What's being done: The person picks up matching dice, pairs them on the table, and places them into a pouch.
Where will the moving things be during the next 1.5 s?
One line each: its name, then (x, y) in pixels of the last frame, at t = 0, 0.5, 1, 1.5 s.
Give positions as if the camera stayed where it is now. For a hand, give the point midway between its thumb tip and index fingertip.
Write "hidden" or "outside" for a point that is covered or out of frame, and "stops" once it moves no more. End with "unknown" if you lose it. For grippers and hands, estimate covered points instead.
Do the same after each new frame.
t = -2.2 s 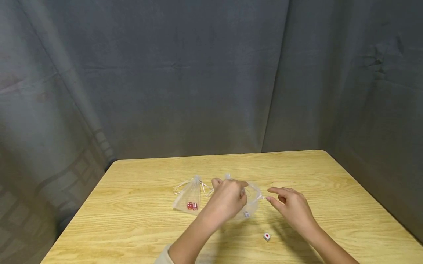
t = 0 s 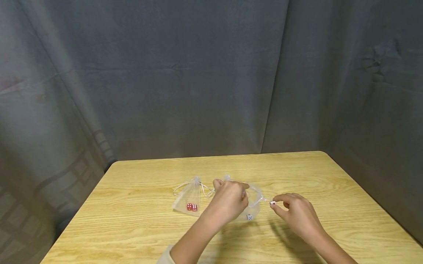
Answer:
white die: (273, 204) (276, 194) (280, 189) (272, 190)
left hand: (246, 205) (250, 204) (252, 199) (254, 200)
right hand: (275, 206) (280, 198) (283, 192) (277, 194)

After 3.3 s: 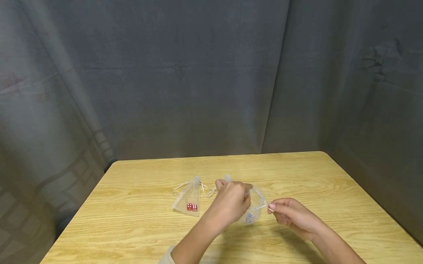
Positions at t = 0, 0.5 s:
left hand: (249, 206) (251, 195)
right hand: (274, 212) (284, 207)

